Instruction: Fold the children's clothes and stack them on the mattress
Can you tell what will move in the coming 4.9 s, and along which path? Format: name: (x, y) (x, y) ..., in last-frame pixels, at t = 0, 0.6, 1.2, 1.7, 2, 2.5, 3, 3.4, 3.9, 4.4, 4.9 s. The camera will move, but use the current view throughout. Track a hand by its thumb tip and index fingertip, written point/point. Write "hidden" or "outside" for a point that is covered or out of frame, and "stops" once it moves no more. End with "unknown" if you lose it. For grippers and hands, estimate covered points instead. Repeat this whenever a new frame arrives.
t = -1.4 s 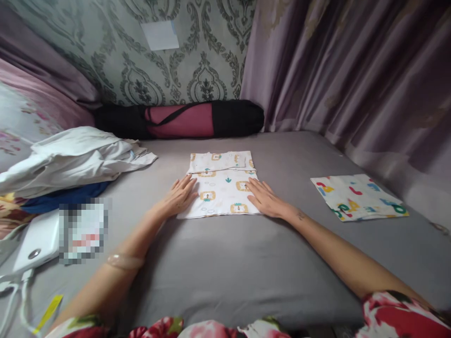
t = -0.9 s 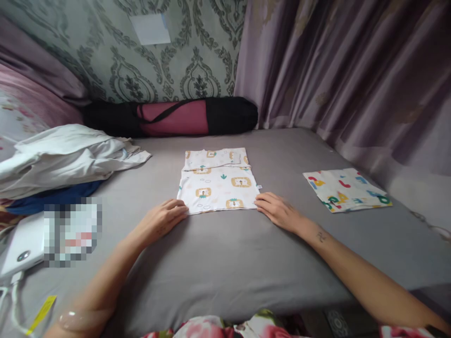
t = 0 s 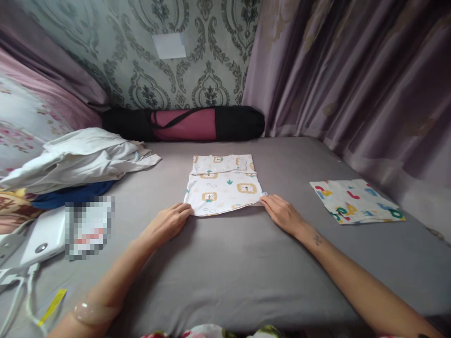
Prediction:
white lion-print child's garment: (224, 187) (224, 176) (225, 171) stops
left hand: (187, 216)/(194, 216) (187, 189)/(189, 190) (193, 162)/(196, 162) (195, 158)/(197, 157) (195, 157)/(197, 158) (196, 158)/(195, 160) (196, 157)/(192, 159) (222, 166)/(223, 161) (221, 167)/(218, 159) (209, 165)/(203, 158) (199, 167)/(198, 161)
right hand: (264, 205)/(258, 203) (266, 188)/(262, 187) (257, 159)/(255, 158) (253, 156)/(253, 156) (252, 155)/(253, 156) (252, 156)/(254, 158) (253, 155)/(255, 160) (225, 165)/(223, 159) (223, 169)/(222, 160) (234, 166)/(236, 159) (248, 166)/(251, 159)

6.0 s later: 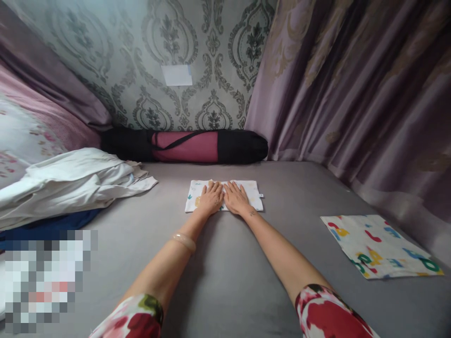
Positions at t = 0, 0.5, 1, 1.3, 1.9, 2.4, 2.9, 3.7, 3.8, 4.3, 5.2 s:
left hand: (223, 193)/(222, 185) (223, 193)/(222, 184) (216, 191)/(214, 183) (212, 191)/(210, 182) (203, 190)/(199, 183) (199, 194)/(197, 187) (197, 194)/(196, 187) (197, 193)/(196, 187) (197, 193)/(196, 187) (196, 194)/(196, 186) (189, 189)/(190, 184)
right hand: (226, 194)/(225, 185) (228, 192)/(227, 184) (233, 192)/(233, 182) (236, 191)/(236, 182) (245, 190)/(247, 182) (245, 190)/(248, 182) (237, 191)/(241, 182) (223, 189)/(227, 181) (220, 189)/(223, 180) (210, 190)/(214, 181) (197, 190)/(202, 181)

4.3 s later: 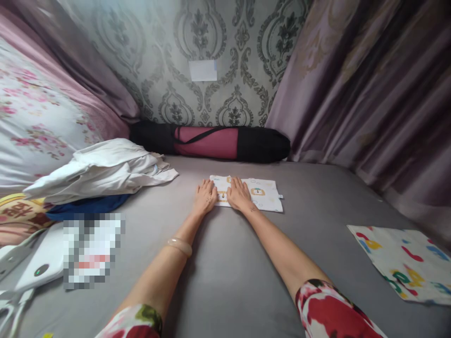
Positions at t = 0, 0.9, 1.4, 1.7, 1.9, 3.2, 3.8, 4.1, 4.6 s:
white lion-print child's garment: (244, 193) (244, 193) (244, 193) (244, 193) (241, 192) (247, 184) (244, 230) stops
left hand: (215, 188)/(214, 181) (209, 183)/(209, 178) (202, 180)/(206, 177) (207, 183)/(204, 178) (212, 179)/(209, 174) (220, 169)/(221, 164) (200, 246)/(212, 246) (205, 244)/(214, 242) (242, 221)/(241, 207)
right hand: (229, 186)/(232, 177) (216, 185)/(220, 176) (208, 186)/(210, 177) (232, 178)/(233, 171) (257, 180)/(258, 177) (277, 177)/(275, 172) (293, 252)/(277, 247) (292, 253)/(276, 247) (245, 223)/(242, 207)

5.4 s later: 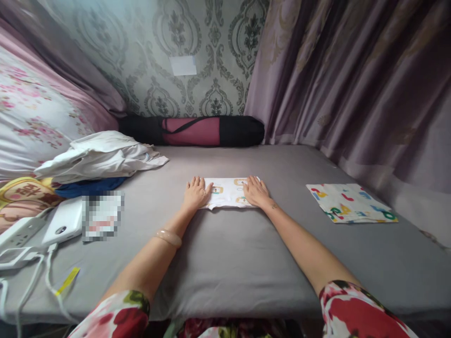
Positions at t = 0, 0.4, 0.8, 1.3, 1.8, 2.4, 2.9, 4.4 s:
left hand: (212, 184)/(204, 179) (207, 182)/(202, 176) (225, 189)/(224, 182) (218, 184)/(216, 177) (218, 185)/(215, 178) (220, 187)/(217, 179) (213, 186)/(210, 181) (198, 191)/(197, 181)
right hand: (245, 185)/(248, 178) (248, 181)/(252, 174) (230, 188)/(230, 179) (225, 187)/(225, 178) (224, 187)/(223, 178) (236, 186)/(235, 177) (244, 186)/(246, 179) (208, 185)/(211, 176)

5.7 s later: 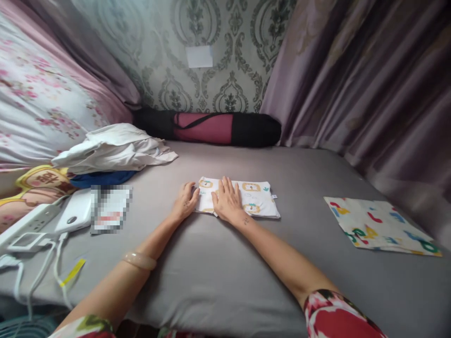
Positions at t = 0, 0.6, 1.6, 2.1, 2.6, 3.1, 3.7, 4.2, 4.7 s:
white lion-print child's garment: (235, 198) (231, 198) (225, 200) (226, 197) (307, 203) (375, 216) (361, 220) (355, 221) (361, 222)
left hand: (197, 189)/(197, 184) (199, 191)/(196, 190) (212, 189)/(199, 194) unknown
right hand: (214, 193)/(221, 180) (261, 187)/(257, 181) (263, 196)/(266, 202) (267, 199)/(267, 198) (367, 207)/(362, 201) (448, 215)/(441, 208) (432, 218)/(428, 211) (427, 230)/(421, 226) (356, 211)/(360, 203)

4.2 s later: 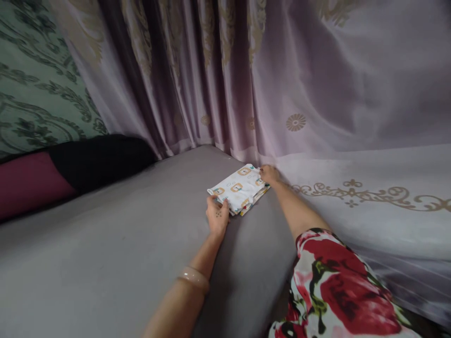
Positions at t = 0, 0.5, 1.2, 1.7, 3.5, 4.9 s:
left hand: (227, 200)/(219, 197) (230, 203)/(230, 206) (192, 232)/(197, 232) outside unknown
right hand: (262, 172)/(260, 170) (231, 186)/(232, 177) (223, 189)/(227, 179) (188, 200)/(184, 196) (79, 303)/(74, 301) (68, 288)/(55, 287)

